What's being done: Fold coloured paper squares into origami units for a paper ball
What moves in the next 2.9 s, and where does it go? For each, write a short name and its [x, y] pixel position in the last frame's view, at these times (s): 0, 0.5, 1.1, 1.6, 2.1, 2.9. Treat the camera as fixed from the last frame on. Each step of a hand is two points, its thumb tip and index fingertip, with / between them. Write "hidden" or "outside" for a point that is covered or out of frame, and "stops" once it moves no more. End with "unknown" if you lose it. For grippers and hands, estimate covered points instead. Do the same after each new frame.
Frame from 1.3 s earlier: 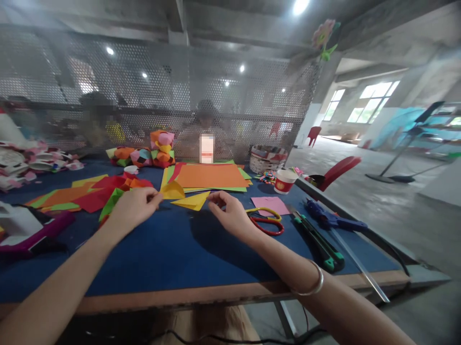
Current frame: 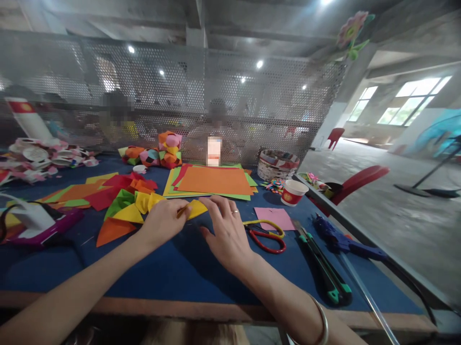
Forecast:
yellow paper square: [197, 208] [208, 205] [208, 207] [206, 209] [187, 237] [196, 251]
left hand: [194, 210]/[189, 205] [192, 217]/[189, 212] [196, 222]/[195, 213] [191, 342]/[184, 334] [179, 263]/[196, 244] [176, 286]/[194, 259]
right hand: [206, 224]/[196, 202] [212, 209]/[205, 213] [211, 210]/[206, 214] [211, 212]/[205, 215] [205, 242]/[192, 252] [222, 262]/[210, 271]

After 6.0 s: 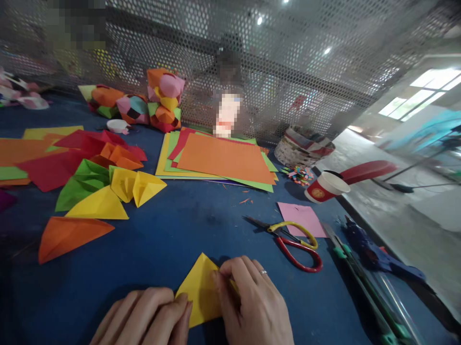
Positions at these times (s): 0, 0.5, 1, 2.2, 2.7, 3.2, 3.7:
right hand: [223, 269]/[221, 288] [219, 271]/[221, 288] [221, 268]/[219, 288] [235, 288]/[250, 254] [263, 293]/[263, 256] [260, 318]/[240, 284] outside/[195, 315]

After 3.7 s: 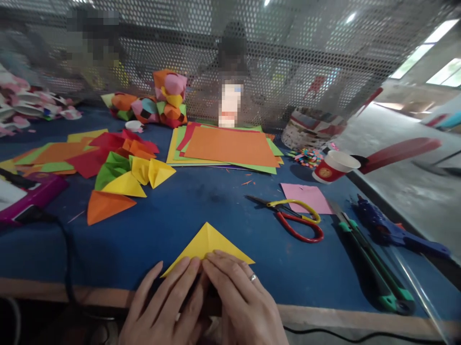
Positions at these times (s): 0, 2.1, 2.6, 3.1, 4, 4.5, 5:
yellow paper square: [207, 245] [207, 254] [206, 249] [208, 252] [204, 251] [206, 256] [202, 252]
left hand: [196, 305]/[205, 278] [189, 315]/[187, 278] [243, 326]/[230, 271] [193, 319]/[178, 271] [180, 306]/[173, 275] [178, 307]/[174, 279] [177, 305]/[175, 279]
right hand: [219, 286]/[200, 264] [265, 293]/[236, 263] [265, 293]/[239, 266] [264, 290]/[237, 265] [252, 249]/[234, 210] [233, 243]/[223, 226] [204, 258]/[209, 257]

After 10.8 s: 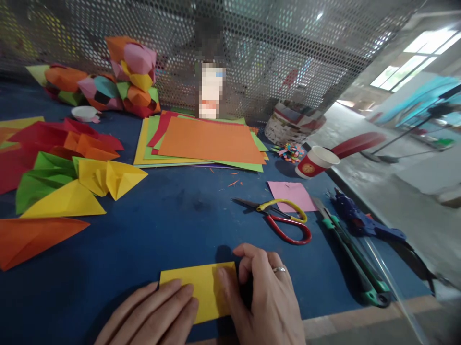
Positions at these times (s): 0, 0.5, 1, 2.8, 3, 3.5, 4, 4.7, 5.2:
yellow paper square: [202, 290] [201, 287] [204, 288] [201, 293] [200, 298] [196, 298] [196, 283] [195, 294] [182, 289]
red and yellow scissors: [279, 218] [279, 218] [279, 218] [279, 218] [279, 218] [279, 218] [279, 218] [286, 238] [210, 305]
right hand: [231, 266]/[232, 259] [221, 277]/[231, 260] [229, 296]/[244, 268] unknown

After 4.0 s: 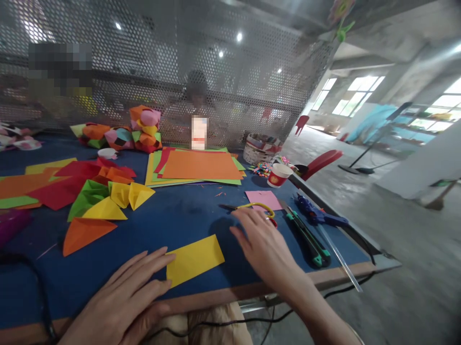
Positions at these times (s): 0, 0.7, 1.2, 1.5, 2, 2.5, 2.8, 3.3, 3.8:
yellow paper square: [194, 261] [193, 260] [185, 264] [184, 264] [194, 260] [193, 260] [188, 265] [176, 267] [176, 266]
red and yellow scissors: [258, 210] [250, 220] [202, 251] [206, 248] [235, 237] [246, 232] [206, 249] [187, 258] [192, 257]
left hand: [158, 306]/[169, 287] [164, 302]/[180, 271] [165, 308]/[176, 282] [161, 309]/[178, 285] [164, 315]/[180, 281] [170, 311]/[180, 274] [168, 311]/[170, 269] [163, 301]/[160, 263] [167, 303]/[161, 262]
right hand: [232, 228]/[229, 218] [249, 206]/[237, 208] [189, 232]/[187, 230] [194, 230]/[192, 231] [222, 219]/[222, 222] [232, 211]/[230, 212] [195, 224]/[196, 227] [178, 234]/[178, 235] [185, 226]/[186, 230]

